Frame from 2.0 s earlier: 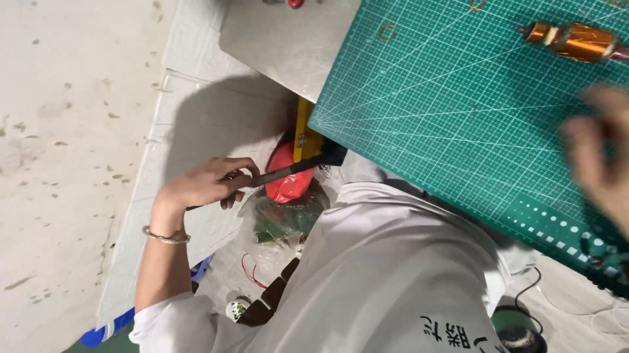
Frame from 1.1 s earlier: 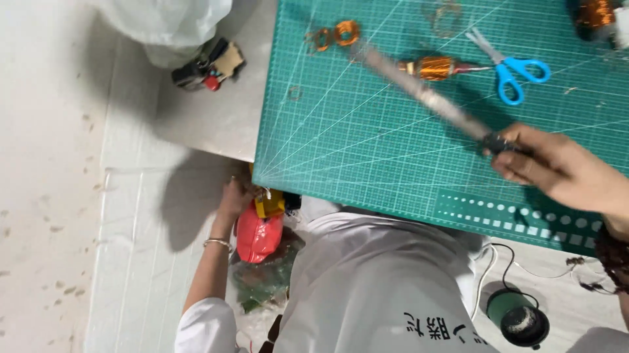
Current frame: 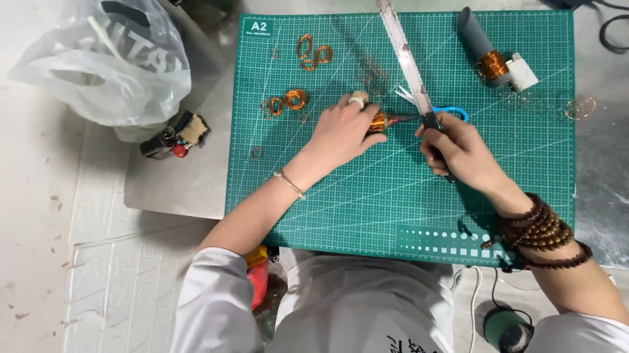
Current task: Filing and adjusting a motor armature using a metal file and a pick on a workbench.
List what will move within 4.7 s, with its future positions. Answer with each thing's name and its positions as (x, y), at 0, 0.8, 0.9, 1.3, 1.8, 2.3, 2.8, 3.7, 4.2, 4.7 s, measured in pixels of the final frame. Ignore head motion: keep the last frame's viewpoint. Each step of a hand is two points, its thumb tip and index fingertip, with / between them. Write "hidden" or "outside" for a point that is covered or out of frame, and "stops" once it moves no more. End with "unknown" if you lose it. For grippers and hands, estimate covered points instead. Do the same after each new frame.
long flat metal file with black handle: (417, 88) (365, 164) (365, 164) (366, 160) (369, 153) (371, 151) (379, 162) (379, 160) (380, 153) (426, 125)
copper-wound motor armature: (376, 122) (338, 147) (341, 149) (351, 152) (358, 154) (361, 153) (362, 153) (365, 152) (368, 151) (374, 125)
left hand: (387, 138)/(375, 109) (317, 148)/(344, 138) (321, 152)/(347, 134) (335, 153)/(356, 127) (348, 155)/(363, 128) (350, 155)/(365, 130) (351, 155)/(366, 134) (353, 152)/(366, 128) (359, 149)/(372, 128) (378, 133)/(372, 115)
right hand: (430, 131)/(419, 138) (393, 223)/(380, 213) (393, 221)/(381, 212) (393, 219)/(384, 213) (394, 217)/(385, 213) (393, 215)/(385, 214) (398, 220)/(385, 218) (400, 221)/(396, 213) (400, 211)/(395, 206) (451, 176)/(445, 166)

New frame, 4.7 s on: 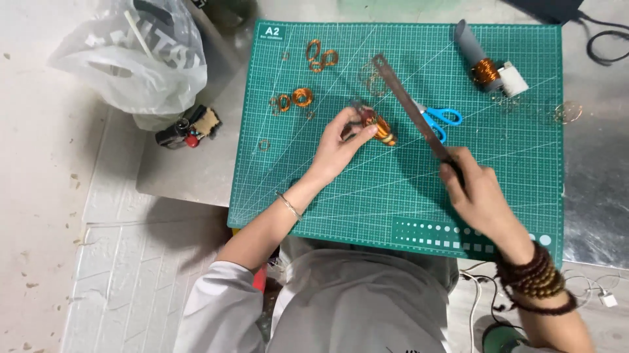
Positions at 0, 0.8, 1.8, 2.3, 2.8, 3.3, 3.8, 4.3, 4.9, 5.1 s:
long flat metal file with black handle: (423, 123) (433, 140) (441, 139) (441, 140) (438, 139) (437, 140) (437, 143) (442, 147) (450, 149) (446, 151)
right hand: (445, 171)/(440, 161) (465, 142)/(448, 135) (473, 134)/(460, 135) (472, 135)/(460, 137) (471, 134)/(455, 137) (470, 136)/(455, 140) (477, 139)/(456, 142) (478, 145)/(461, 147) (472, 154)/(490, 161) (458, 155)/(478, 165)

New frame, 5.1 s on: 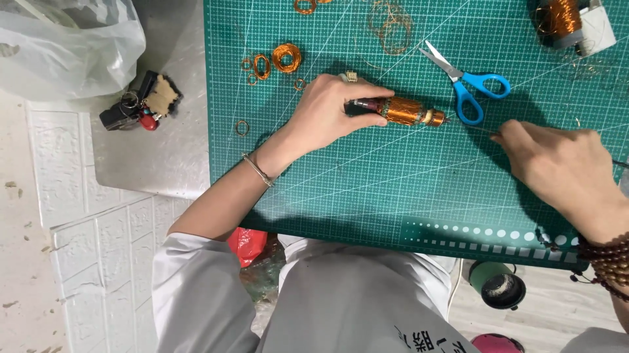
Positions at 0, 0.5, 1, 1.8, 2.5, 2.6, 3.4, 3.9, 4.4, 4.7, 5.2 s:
right hand: (498, 138)/(523, 154) (502, 125)/(515, 149) (489, 134)/(504, 146) (499, 132)/(513, 146) (486, 140)/(488, 120) (528, 136)/(486, 115) (509, 128)/(469, 109) (505, 123)/(440, 109) (509, 120)/(438, 111) (516, 123)/(436, 114) (523, 124)/(436, 117)

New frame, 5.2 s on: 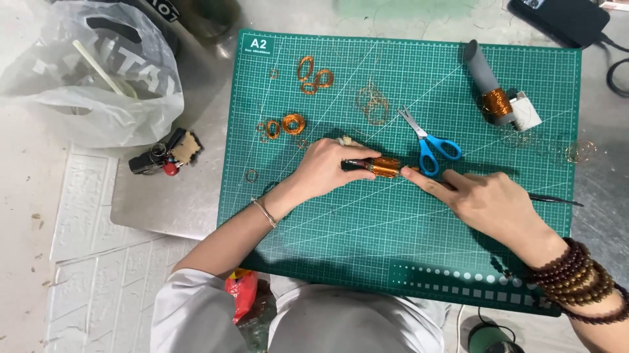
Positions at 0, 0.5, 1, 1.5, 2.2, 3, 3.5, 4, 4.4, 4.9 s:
right hand: (478, 178)/(410, 170) (469, 177)/(405, 169) (471, 180)/(401, 171) (471, 180)/(409, 168) (464, 175)/(412, 171) (465, 176)/(406, 170) (467, 177)/(407, 172) (469, 177)/(408, 173) (464, 176)/(404, 171) (474, 179)/(412, 175)

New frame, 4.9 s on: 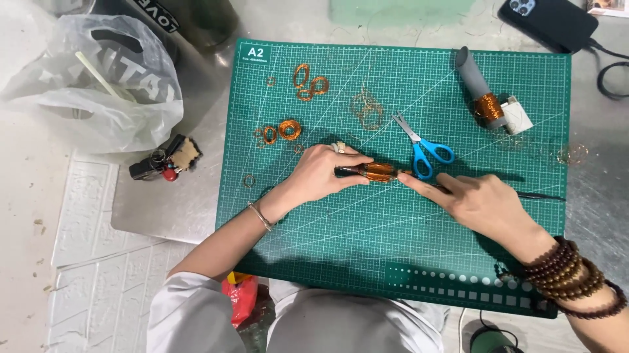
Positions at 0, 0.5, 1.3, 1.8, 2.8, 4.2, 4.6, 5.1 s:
right hand: (467, 180)/(406, 177) (473, 180)/(412, 176) (471, 177)/(407, 174) (462, 183)/(429, 166) (474, 178)/(412, 171) stops

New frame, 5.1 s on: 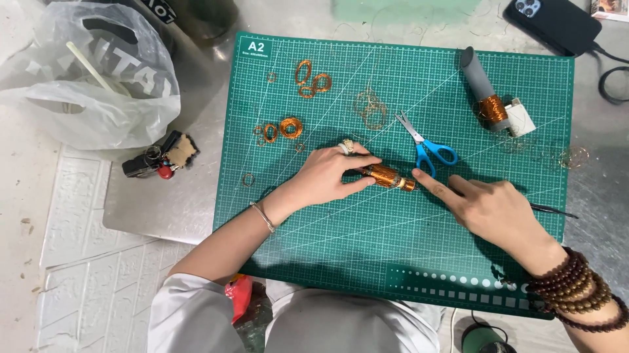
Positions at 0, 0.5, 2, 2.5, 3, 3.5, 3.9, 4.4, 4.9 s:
long flat metal file with black handle: (450, 184) (449, 186) (449, 187) (452, 193) (462, 183) (457, 197) (457, 202) (452, 200) (451, 196)
right hand: (476, 185)/(419, 171) (470, 183)/(413, 172) (477, 203)/(475, 181) (477, 205)/(465, 185) (511, 202)/(459, 178) (507, 205)/(453, 192) (511, 210)/(449, 194) (505, 209)/(446, 196) (503, 205)/(448, 191)

